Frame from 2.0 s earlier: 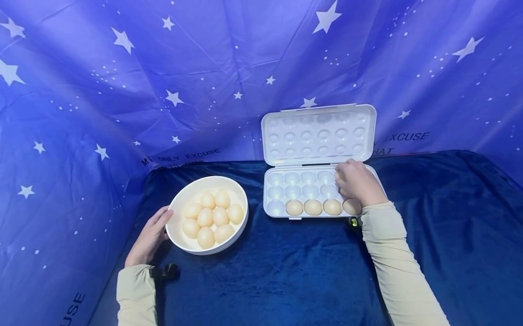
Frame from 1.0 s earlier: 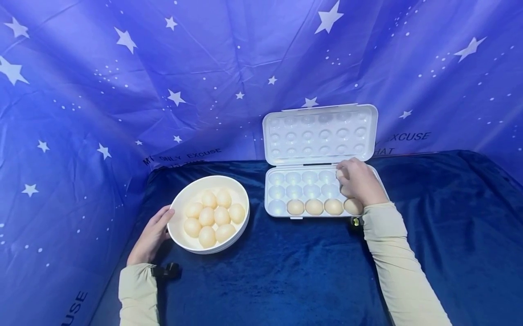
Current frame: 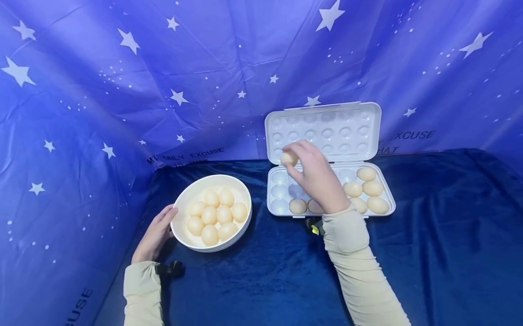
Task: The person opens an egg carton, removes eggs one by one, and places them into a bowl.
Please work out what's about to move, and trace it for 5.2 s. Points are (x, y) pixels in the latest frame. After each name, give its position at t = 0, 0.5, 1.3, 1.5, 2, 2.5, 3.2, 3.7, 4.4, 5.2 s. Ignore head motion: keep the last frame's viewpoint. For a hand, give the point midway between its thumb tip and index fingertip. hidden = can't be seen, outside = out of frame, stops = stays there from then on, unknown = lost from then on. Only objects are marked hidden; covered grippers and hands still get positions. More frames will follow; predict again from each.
light brown egg: (289, 158) (258, 170) (227, 196) (225, 201) (225, 205) (226, 207) (225, 209) (228, 212) (221, 218) (221, 218)
right hand: (291, 157) (260, 170) (229, 196) (227, 201) (229, 205) (229, 207) (228, 209) (235, 203) (253, 197) (310, 178)

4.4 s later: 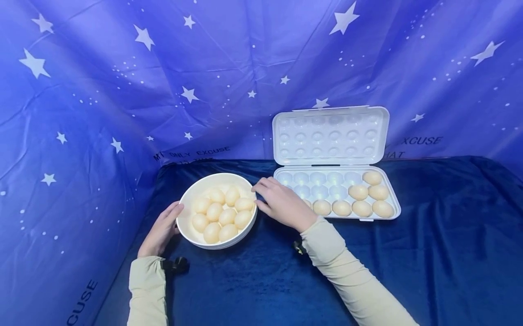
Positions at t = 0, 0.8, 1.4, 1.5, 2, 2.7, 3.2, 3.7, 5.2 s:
right hand: (260, 196) (318, 179) (329, 180) (331, 180) (339, 180) (349, 179) (362, 177) (361, 179) (378, 173)

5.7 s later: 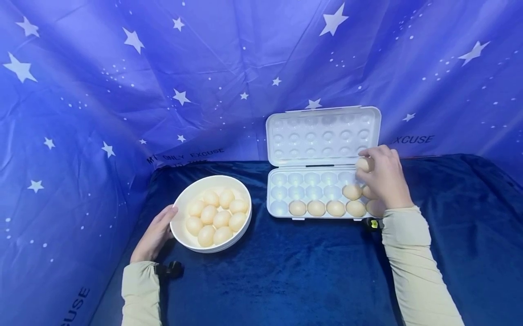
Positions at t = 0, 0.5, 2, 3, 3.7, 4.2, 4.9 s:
light brown egg: (364, 164) (327, 155) (265, 187) (259, 196) (254, 193) (242, 201) (239, 208)
right hand: (368, 163) (330, 155) (267, 189) (261, 197) (255, 194) (245, 203) (242, 210)

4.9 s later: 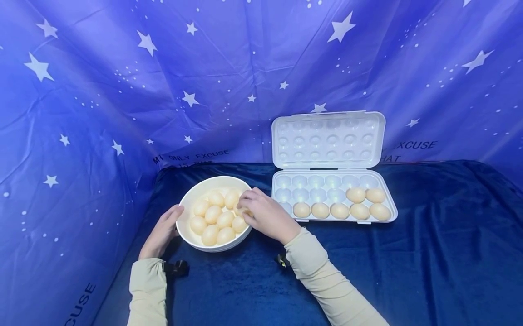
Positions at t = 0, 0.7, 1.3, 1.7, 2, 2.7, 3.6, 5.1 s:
light brown egg: (355, 195) (355, 195) (355, 195) (355, 195) (355, 195) (354, 195) (352, 191) (288, 173)
right hand: (247, 210) (272, 200) (321, 189) (340, 191) (352, 193) (359, 194) (357, 187) (287, 173)

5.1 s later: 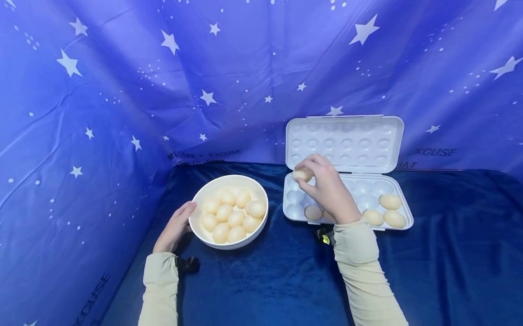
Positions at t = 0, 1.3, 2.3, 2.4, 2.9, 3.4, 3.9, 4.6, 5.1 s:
light brown egg: (302, 175) (250, 200) (247, 207) (248, 208) (251, 209) stops
light brown egg: (313, 213) (313, 213) (313, 213) (313, 213) (313, 213) (311, 213) (310, 213) (310, 211) (303, 198)
right hand: (302, 174) (251, 205) (250, 209) (252, 208) (254, 210) (293, 202) (318, 213) (319, 211) (308, 198)

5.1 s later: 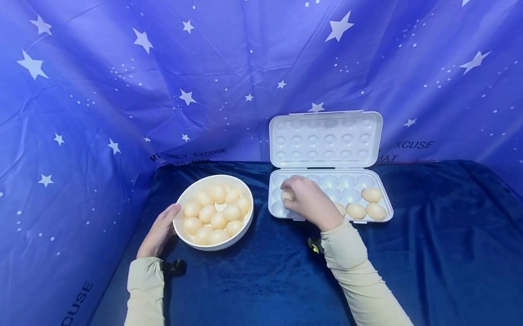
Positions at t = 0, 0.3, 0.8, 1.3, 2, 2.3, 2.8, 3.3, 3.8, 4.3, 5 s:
light brown egg: (288, 196) (268, 192) (246, 205) (240, 212) (243, 211) (241, 215) stops
light brown egg: (317, 209) (317, 209) (317, 209) (317, 209) (317, 209) (317, 209) (315, 209) (313, 209) (314, 208) (290, 189) (255, 205)
right hand: (291, 195) (271, 192) (247, 206) (241, 215) (250, 209) (275, 202) (313, 206) (317, 208) (319, 203) (290, 188) (255, 205)

